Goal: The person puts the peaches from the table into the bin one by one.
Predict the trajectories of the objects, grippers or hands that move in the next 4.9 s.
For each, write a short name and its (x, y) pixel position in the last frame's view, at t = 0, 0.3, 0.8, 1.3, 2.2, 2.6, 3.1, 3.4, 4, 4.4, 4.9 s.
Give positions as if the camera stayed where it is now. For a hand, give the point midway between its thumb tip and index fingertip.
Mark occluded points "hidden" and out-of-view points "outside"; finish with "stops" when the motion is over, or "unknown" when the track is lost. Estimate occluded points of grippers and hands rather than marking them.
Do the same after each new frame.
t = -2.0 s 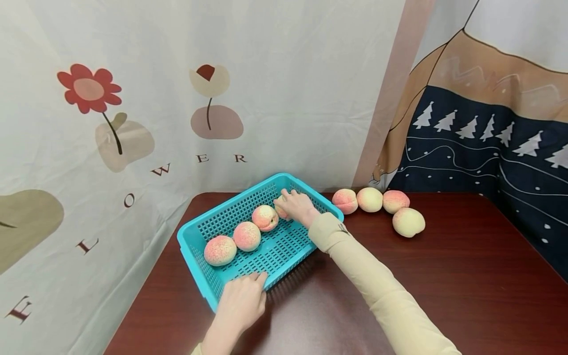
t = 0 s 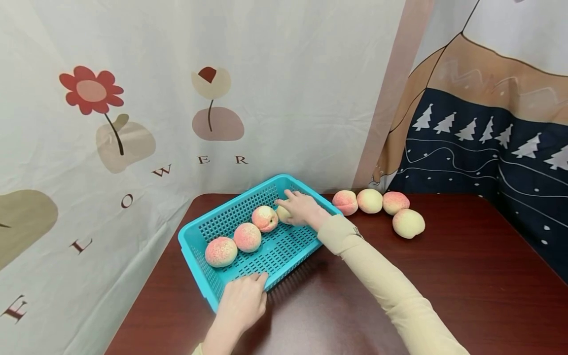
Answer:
pale yellow peach: (408, 223) (408, 223) (408, 223) (408, 223) (406, 222) (406, 223) (404, 223) (400, 217) (361, 195) (322, 197) (279, 212)
right hand: (272, 211) (281, 204) (329, 201) (380, 203) (386, 218) (386, 221) (386, 222) (382, 215) (342, 196) (302, 201) (259, 218)

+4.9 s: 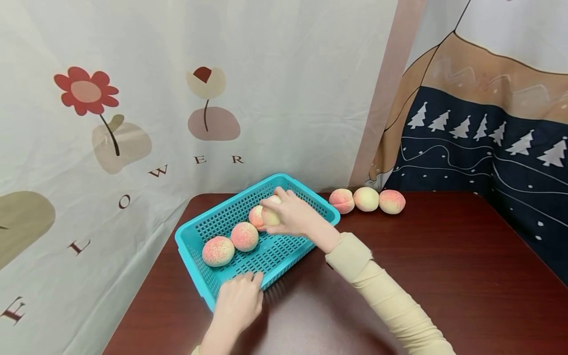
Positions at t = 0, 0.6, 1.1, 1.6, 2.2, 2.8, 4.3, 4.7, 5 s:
pale yellow peach: (274, 211) (248, 238) (244, 255) (231, 270) (232, 270) (238, 267) (242, 263) stops
right hand: (255, 218) (228, 243) (224, 260) (223, 260) (224, 260) (225, 260) (283, 203) (318, 186) (327, 192)

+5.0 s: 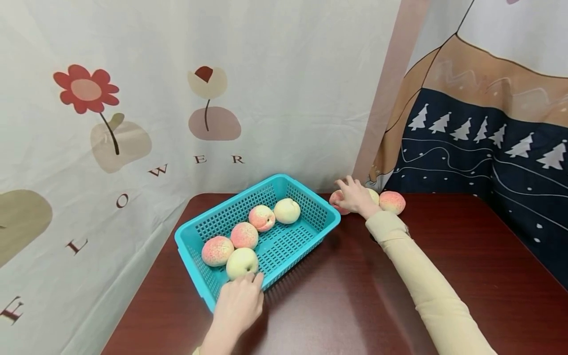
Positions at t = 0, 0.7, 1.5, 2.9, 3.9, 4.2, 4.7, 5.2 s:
pink creased peach: (341, 202) (341, 202) (341, 202) (331, 181) (283, 218) (274, 233) (268, 249) (266, 256)
right hand: (327, 192) (323, 202) (327, 201) (313, 180) (264, 221) (256, 235) (250, 253) (248, 259)

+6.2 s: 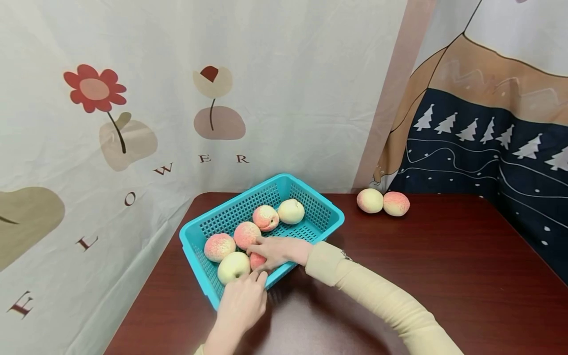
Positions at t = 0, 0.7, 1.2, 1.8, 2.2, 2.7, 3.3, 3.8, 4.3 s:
left hand: (252, 290) (253, 290) (253, 289) (253, 289) (253, 289) (253, 289) (254, 288) (256, 288) (263, 284)
right hand: (242, 266) (250, 252) (288, 200) (340, 186) (350, 196) (350, 200) (350, 200) (349, 199) (343, 195)

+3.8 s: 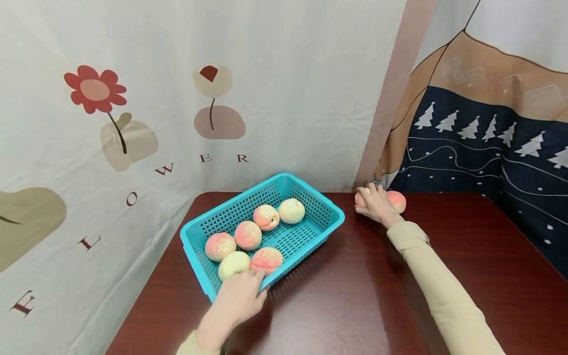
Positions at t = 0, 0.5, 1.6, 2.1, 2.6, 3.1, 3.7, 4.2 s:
yellow and pink peach: (367, 199) (360, 195) (349, 192) (350, 186) (323, 188) (295, 217) (287, 238) (284, 242)
left hand: (256, 287) (263, 284) (175, 239) (181, 242) stops
right hand: (350, 198) (343, 194) (332, 192) (332, 187) (306, 190) (277, 222) (270, 248) (269, 250)

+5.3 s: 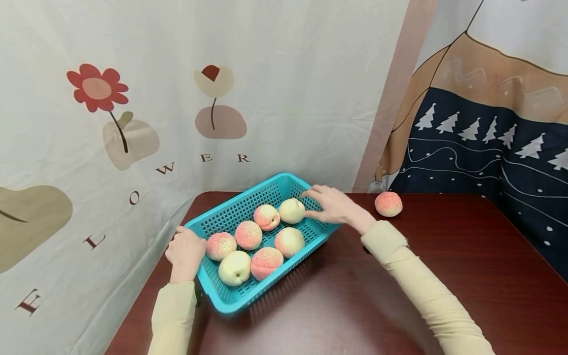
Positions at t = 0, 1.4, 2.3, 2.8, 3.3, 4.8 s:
pink-topped peach: (388, 204) (387, 204) (366, 183) (335, 179) (317, 195) (311, 226)
right hand: (295, 206) (373, 201) (350, 182) (320, 182) (301, 199) (297, 230)

